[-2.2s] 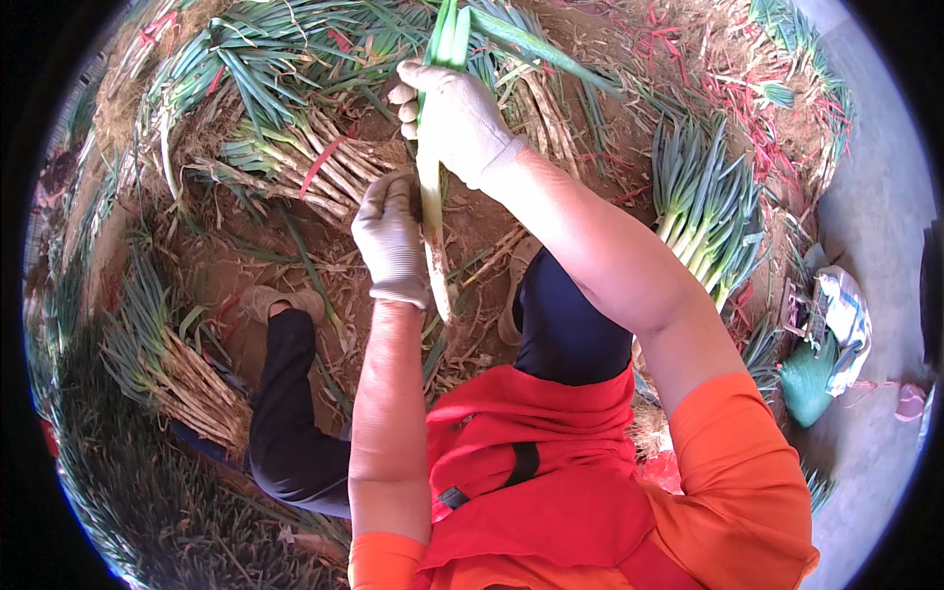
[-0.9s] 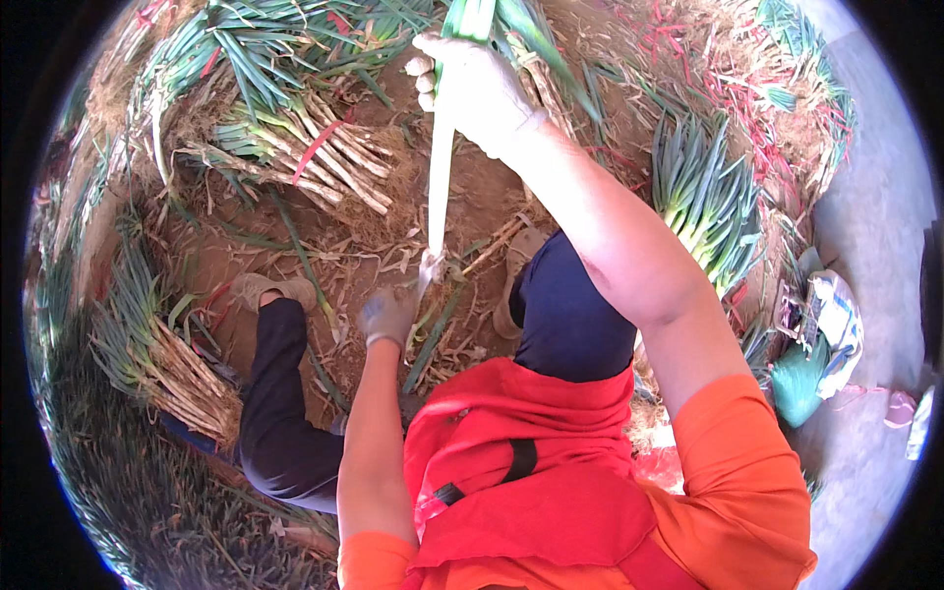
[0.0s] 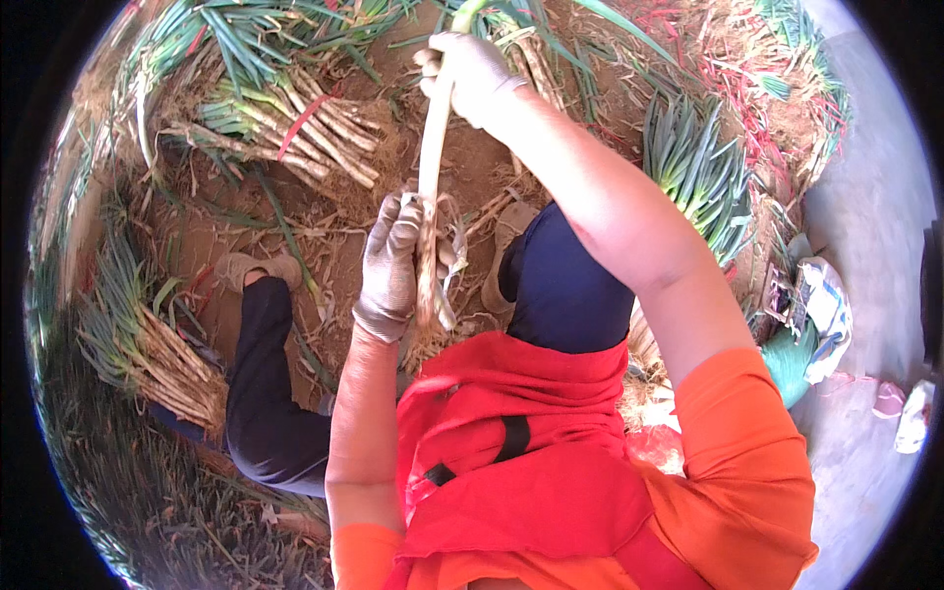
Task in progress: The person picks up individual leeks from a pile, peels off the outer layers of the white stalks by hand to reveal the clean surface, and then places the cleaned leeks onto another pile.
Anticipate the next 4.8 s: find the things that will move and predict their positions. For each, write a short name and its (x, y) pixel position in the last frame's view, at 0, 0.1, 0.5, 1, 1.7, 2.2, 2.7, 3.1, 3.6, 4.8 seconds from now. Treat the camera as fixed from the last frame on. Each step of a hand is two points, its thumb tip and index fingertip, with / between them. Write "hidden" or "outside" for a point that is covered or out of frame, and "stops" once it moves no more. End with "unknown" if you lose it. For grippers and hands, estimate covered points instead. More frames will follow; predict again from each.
long white leek with green leaves: (435, 130) (433, 120) (482, 136) (481, 133) (510, 115) (482, 119) (478, 97) (416, 83) (449, 102) (474, 104)
left hand: (410, 211)/(434, 205) (419, 215)/(445, 196) (424, 352)/(430, 358) (328, 346)/(358, 350) (370, 329)/(357, 324) (448, 249)/(465, 258) (411, 271)/(390, 240) (433, 218)/(453, 220) (440, 248)/(436, 241) (438, 217)/(435, 213)
right hand: (434, 33)/(430, 43) (437, 26)/(433, 34) (511, 13)/(508, 20) (504, 22)/(499, 27) (526, 13)/(524, 20) (481, 14)/(480, 20) (485, 22)/(486, 28) (389, 112)/(392, 115) (425, 56)/(430, 60) (482, 9)/(484, 10)

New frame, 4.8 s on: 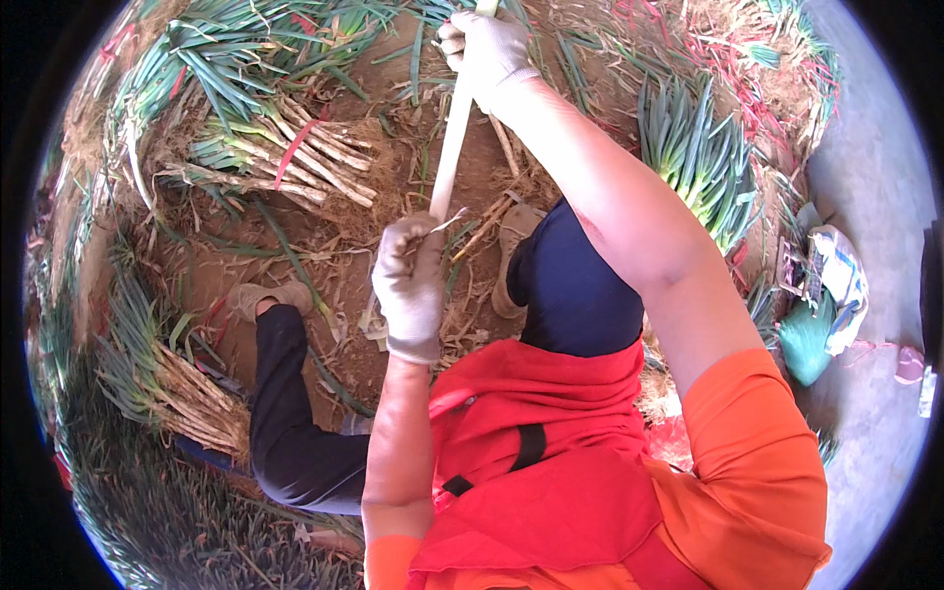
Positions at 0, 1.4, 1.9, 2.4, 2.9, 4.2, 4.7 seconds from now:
long white leek with green leaves: (459, 115) (380, 61) (711, 164) (680, 243) (695, 261) hidden hidden
left hand: (436, 233)/(431, 230) (449, 254)/(454, 261) (412, 329)/(413, 330) (445, 356)/(446, 356) (445, 340)/(445, 341) (461, 209)/(458, 211) (485, 174)/(480, 179)
right hand: (456, 17)/(458, 18) (372, 79)/(378, 74) (737, 104)/(729, 109) (662, 262)/(671, 265) (669, 289)/(671, 297) (503, 186)/(520, 178) (484, 194)/(486, 193)

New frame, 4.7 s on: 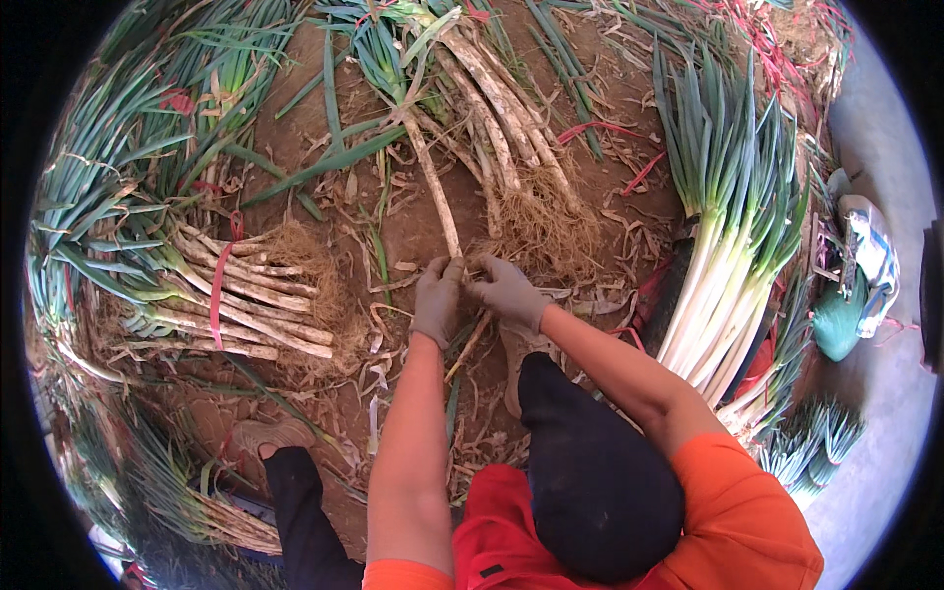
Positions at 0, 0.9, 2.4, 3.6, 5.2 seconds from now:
slender unpeeled leek: (426, 162) (385, 276) (384, 246) (196, 552) hidden
unpeeled leek with dirty stalk: hidden hidden (413, 227) (195, 528) hidden
left hand: (461, 259)/(456, 255) (387, 428)/(394, 405) (465, 360)/(468, 346) (252, 543)/(254, 548) (421, 246)/(427, 244)
right hand: (466, 285)/(469, 271) (436, 252)/(419, 238) (423, 255)/(430, 256) (212, 489)/(210, 463) (434, 305)/(450, 278)

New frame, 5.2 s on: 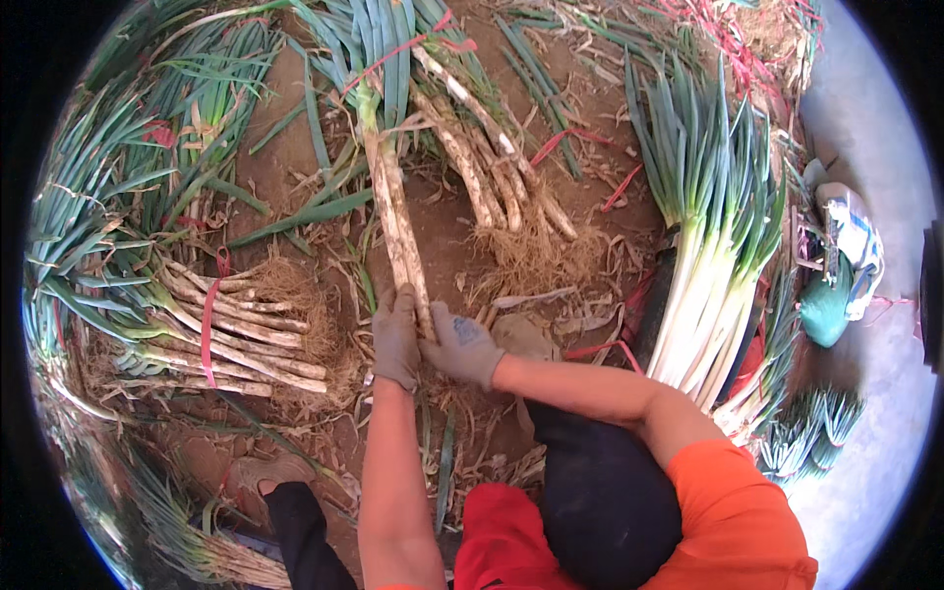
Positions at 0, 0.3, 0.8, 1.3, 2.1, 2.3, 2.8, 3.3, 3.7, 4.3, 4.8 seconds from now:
thick leek with fanned green leaves: (378, 170) (376, 184) (407, 336) (390, 451) (315, 435) (316, 430) (301, 482) (335, 497) (333, 466) (337, 488) (473, 380)
thick leek with brown-streaked stalk: (397, 192) (401, 205) (485, 458) stops
left hand: (404, 287)/(410, 283) (388, 307)/(406, 299) (459, 523)/(449, 512) (464, 520)/(449, 498) (436, 484)/(428, 481) (391, 495)/(401, 481) (421, 494)/(403, 475) (428, 525)/(436, 520) (403, 510)/(416, 504) (463, 543)/(455, 515) (435, 483)/(422, 475)
right hand: (422, 343)/(435, 315) (426, 341)/(429, 321) (433, 274)/(420, 277) (292, 476)/(285, 475) (178, 389)/(177, 337) (194, 358)/(189, 332) (188, 527)/(166, 483) (260, 473)/(269, 444) (351, 509)/(359, 495) (222, 422)/(254, 382) (506, 31)/(372, 94)

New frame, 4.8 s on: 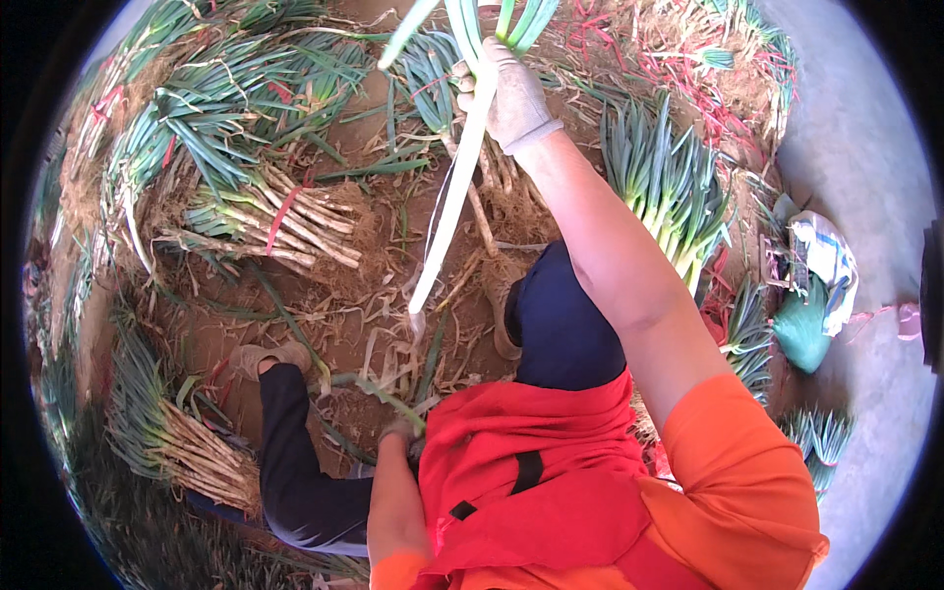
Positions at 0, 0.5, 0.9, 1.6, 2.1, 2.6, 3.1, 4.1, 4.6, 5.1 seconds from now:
thick leek with fanned green leaves: (469, 147) (438, 149) (418, 172) (455, 178) (463, 176) (488, 186) (483, 176) (496, 176) (456, 191) (459, 175)
left hand: (414, 399)/(404, 396) (372, 225)/(376, 224) (362, 148)/(368, 144) (376, 390)/(374, 395) (438, 312)/(440, 305) (463, 393)/(473, 397) (392, 405)/(368, 375) (439, 434)/(434, 422) (458, 330)/(453, 313) (441, 332)/(432, 293)
right hand: (484, 44)/(463, 54) (440, 65)/(420, 72) (405, 91)/(391, 98) (464, 53)/(447, 63) (477, 59)/(464, 68) (511, 76)/(505, 81) (494, 75)/(494, 83) (499, 90)/(501, 97) (470, 89)/(472, 99) (481, 82)/(483, 93)

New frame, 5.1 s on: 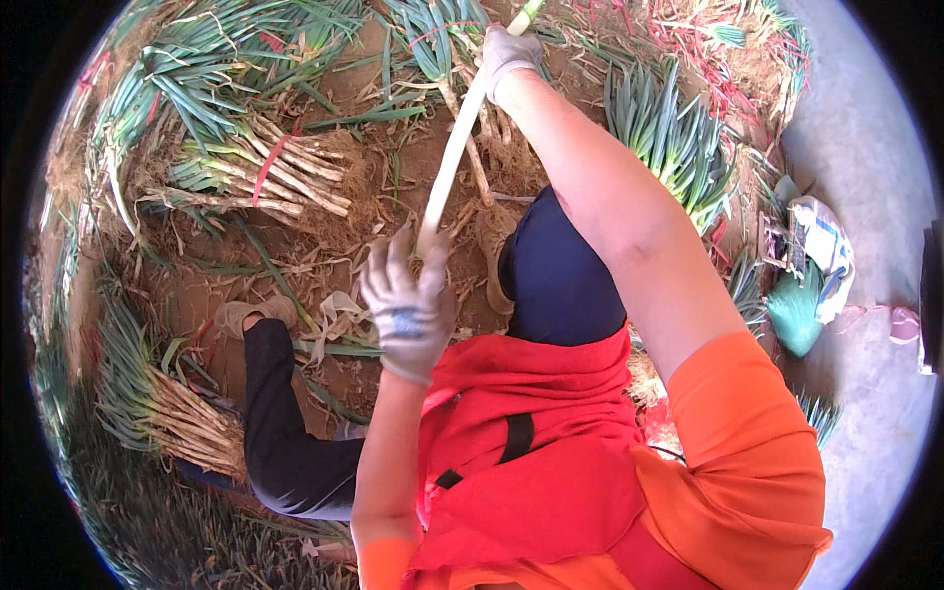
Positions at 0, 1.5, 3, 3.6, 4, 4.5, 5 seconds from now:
thick leek with fanned green leaves: (466, 118) (479, 86) (685, 191) hidden hidden hidden hidden
thick leek with brown-streaked stalk: (472, 147) (472, 147) (472, 147) (472, 147) (463, 119) (432, 142) (400, 163)
left hand: (440, 277)/(433, 234) (400, 288)/(378, 267) (423, 333)/(425, 335) (438, 336)/(442, 336) (442, 309)/(442, 311) (435, 240)/(436, 240) (422, 346)/(404, 324)
right hand: (497, 26)/(498, 37) (483, 14)/(484, 11) (691, 159)/(697, 161) (618, 208)/(620, 206) (481, 202)/(492, 196) (461, 218)/(461, 217) (418, 107)/(411, 112)

